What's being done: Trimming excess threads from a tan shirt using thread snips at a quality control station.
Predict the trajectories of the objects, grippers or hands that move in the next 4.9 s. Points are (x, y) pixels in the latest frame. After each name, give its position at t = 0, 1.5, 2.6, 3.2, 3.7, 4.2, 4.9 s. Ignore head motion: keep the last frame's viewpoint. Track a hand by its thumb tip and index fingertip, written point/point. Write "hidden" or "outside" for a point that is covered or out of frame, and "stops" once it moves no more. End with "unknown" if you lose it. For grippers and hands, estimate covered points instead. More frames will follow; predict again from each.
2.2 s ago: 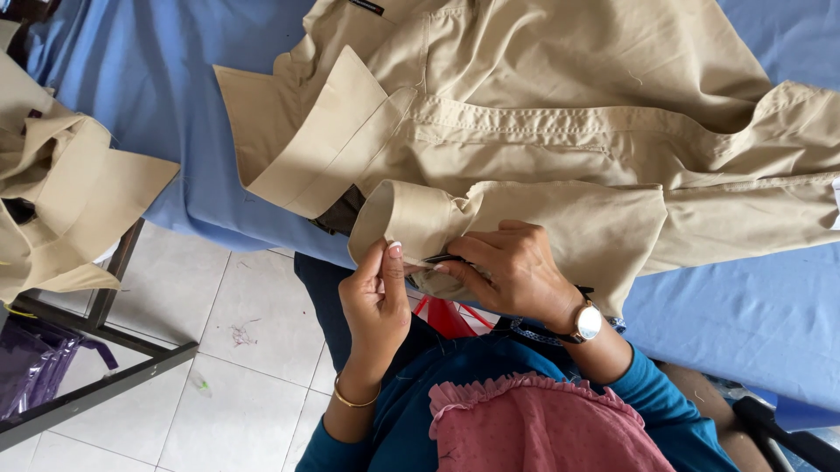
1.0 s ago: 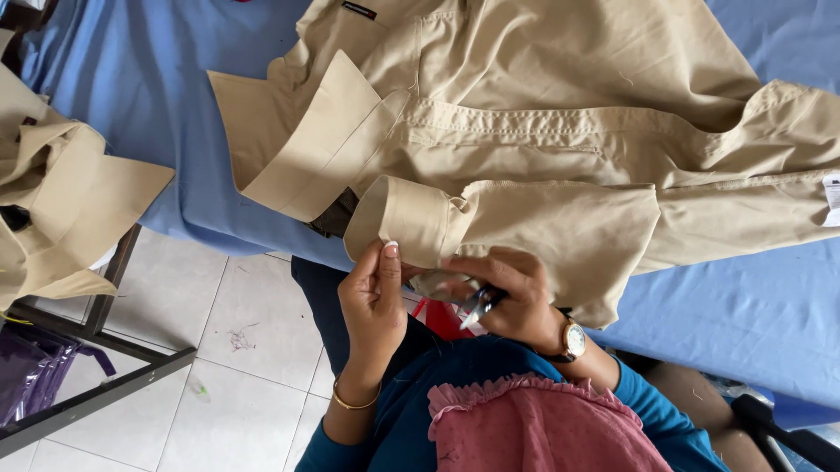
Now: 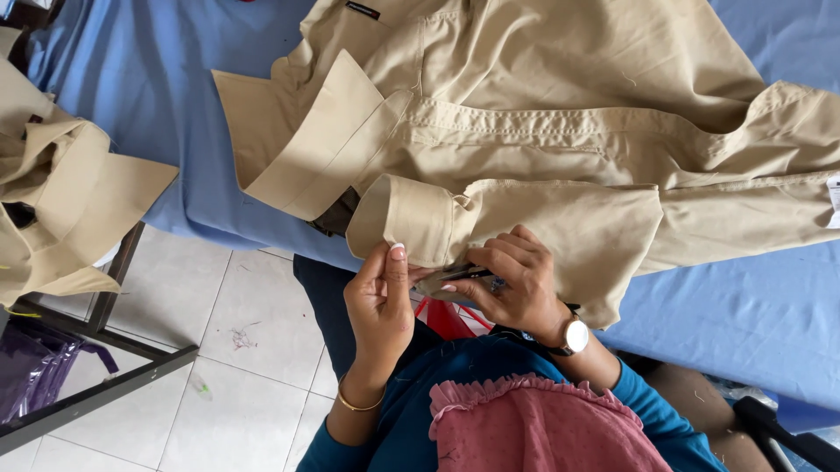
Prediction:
thread snips: (465, 273) (476, 262) (491, 241) (508, 244) (478, 232) (482, 252) (500, 218)
left hand: (396, 255)/(407, 237) (405, 257)/(413, 240) (442, 254)/(443, 255) (403, 236)/(414, 251) (418, 235)/(423, 229) (392, 226)/(396, 209) (399, 228)/(404, 208)
right hand: (446, 284)/(465, 264) (453, 257)/(457, 231) (460, 251)/(460, 252) (461, 237)/(464, 223) (439, 224)/(445, 226) (436, 249)/(439, 230) (465, 208)/(462, 202)

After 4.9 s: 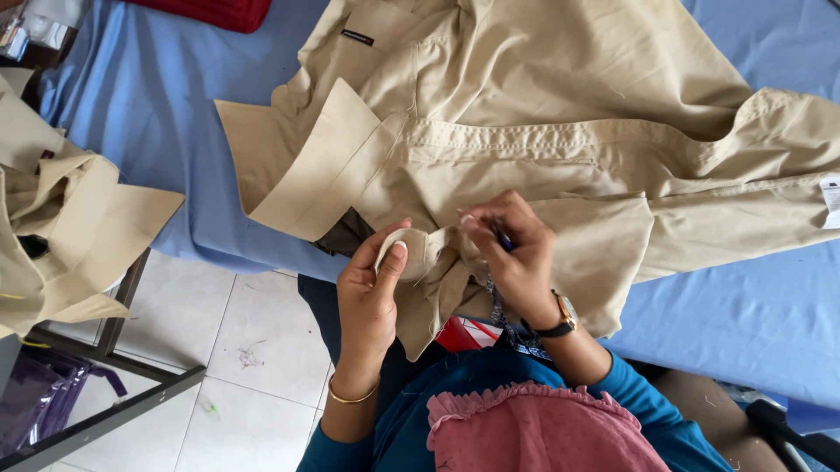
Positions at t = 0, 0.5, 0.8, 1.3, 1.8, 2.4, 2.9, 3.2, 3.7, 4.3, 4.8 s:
thread snips: (496, 232) (484, 266) (485, 267) (447, 301) (464, 276) (454, 256) (452, 245) (454, 245) (478, 237) (461, 257) (455, 246)
left hand: (398, 246)/(403, 226) (421, 262)/(429, 235) (415, 268)/(439, 291) (433, 267)/(433, 261) (426, 259)/(426, 257) (423, 254)/(425, 253) (422, 256)/(424, 257) (418, 254)/(419, 255) (410, 248)/(414, 253) (408, 252)/(414, 255) (415, 257)/(421, 263)
right hand: (461, 223)/(459, 218) (447, 255)/(453, 253) (450, 262)/(456, 264) (434, 281)/(432, 275) (444, 287)/(448, 263) (447, 262)/(455, 252) (443, 251)/(452, 243) (447, 250)/(456, 242) (441, 245)/(453, 218) (442, 257)/(453, 247) (447, 250)/(457, 246)

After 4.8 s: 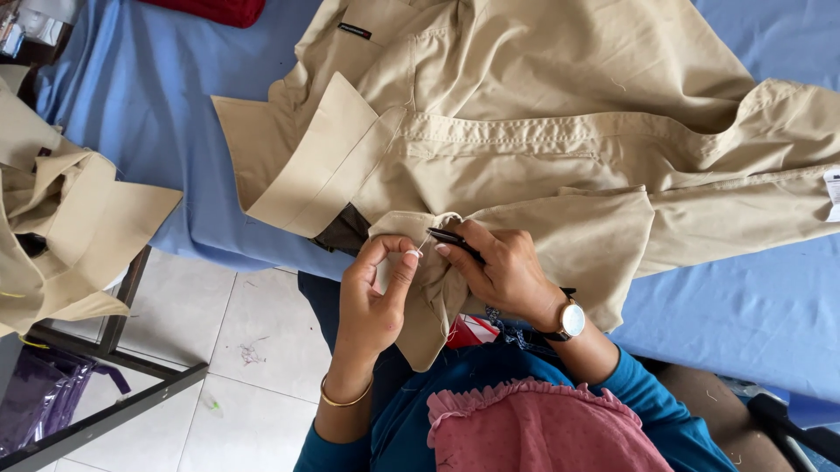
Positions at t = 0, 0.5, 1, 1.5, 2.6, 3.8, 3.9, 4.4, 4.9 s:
thread snips: (453, 241) (496, 232) (462, 237) (477, 237) (442, 286) (451, 236) stops
left hand: (413, 253)/(419, 258) (396, 244)/(403, 248) (409, 251)/(414, 253) (410, 246)/(412, 245) (428, 245)/(424, 241) (421, 239)/(419, 241) stops
right hand: (444, 246)/(455, 241) (459, 247)/(465, 244) (426, 235)/(432, 236) (440, 239)/(442, 239) (443, 273)/(428, 251) (447, 245)/(455, 232) stops

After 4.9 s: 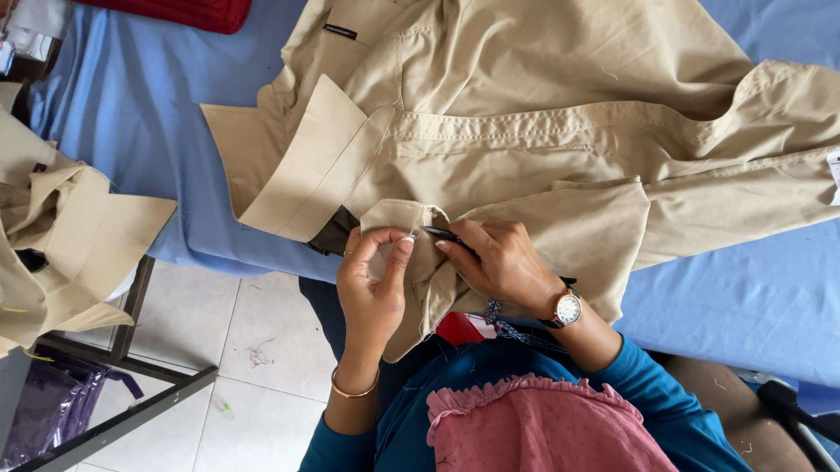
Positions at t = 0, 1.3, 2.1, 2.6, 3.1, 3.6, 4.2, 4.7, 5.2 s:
thread snips: (448, 237) (487, 208) (464, 226) (457, 264) (447, 265) (451, 263) (453, 264) (501, 250) (475, 271)
left hand: (407, 239)/(408, 242) (294, 356)/(264, 341) (396, 240)/(398, 261) (392, 239)/(405, 231) (405, 244)/(412, 231) (404, 248)/(410, 236) (409, 253)/(416, 241) (422, 270)/(407, 255) (419, 273)/(407, 302)
right hand: (443, 245)/(448, 235) (466, 219)/(473, 225) (430, 241)/(430, 246) (447, 266)/(444, 273) (439, 269)/(444, 273) (446, 269)/(447, 277) (446, 268)/(446, 278) (462, 263)/(467, 249) (457, 280)/(459, 268)

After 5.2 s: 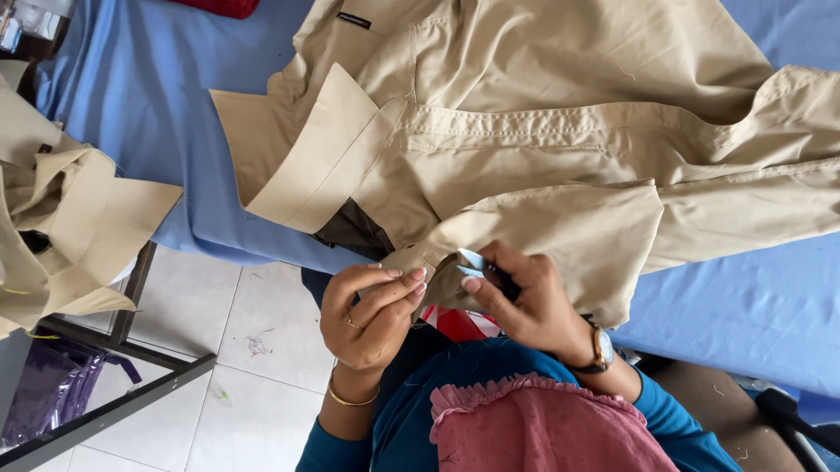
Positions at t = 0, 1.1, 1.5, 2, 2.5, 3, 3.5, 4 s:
thread snips: (486, 270) (460, 284) (475, 283) (483, 237) (504, 156) (516, 161) (449, 247) (446, 249)
left hand: (431, 271)/(416, 300) (431, 281)/(419, 309) (423, 274)/(415, 300) (390, 197)/(397, 199) (425, 242)/(416, 206) (429, 233)/(428, 225) (405, 222)/(415, 222) (403, 230)/(409, 236)
right hand: (468, 279)/(469, 267) (448, 282)/(448, 291) (473, 280)/(466, 300) (444, 236)/(454, 214) (475, 146)/(485, 169) (495, 166)/(509, 151) (442, 261)/(453, 250) (430, 256)/(446, 250)

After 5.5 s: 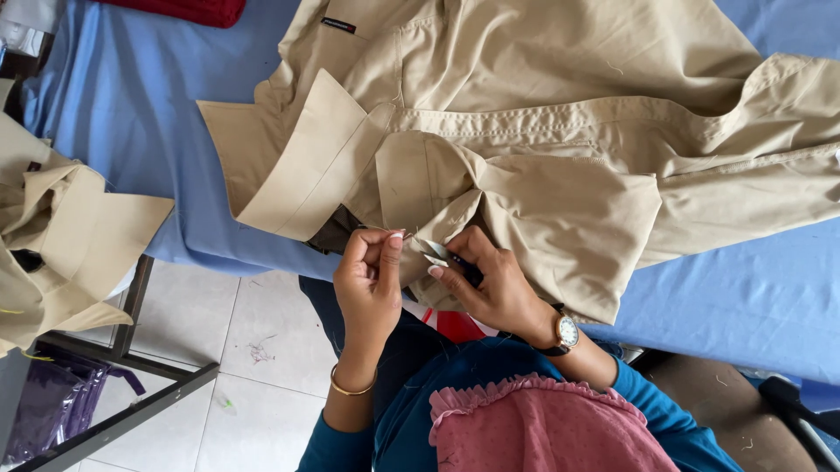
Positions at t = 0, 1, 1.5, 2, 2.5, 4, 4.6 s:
tan shirt: (525, 146) (526, 146) (526, 146) (527, 148) (528, 149) (511, 149) (506, 149)
thread snips: (453, 262) (454, 284) (478, 270) (441, 273) (472, 252) (474, 276) (472, 299)
left hand: (393, 234)/(398, 239) (396, 237)/(402, 241) (403, 244)/(406, 251) (399, 242)/(405, 244) (395, 237)/(402, 243) (423, 301)/(407, 281) (426, 299)/(429, 305)
right hand: (439, 270)/(447, 256) (443, 292)/(451, 278) (436, 279)/(445, 275) (435, 290)/(438, 277) (441, 270)/(446, 237) (449, 277)/(443, 261) (454, 303)/(452, 283)

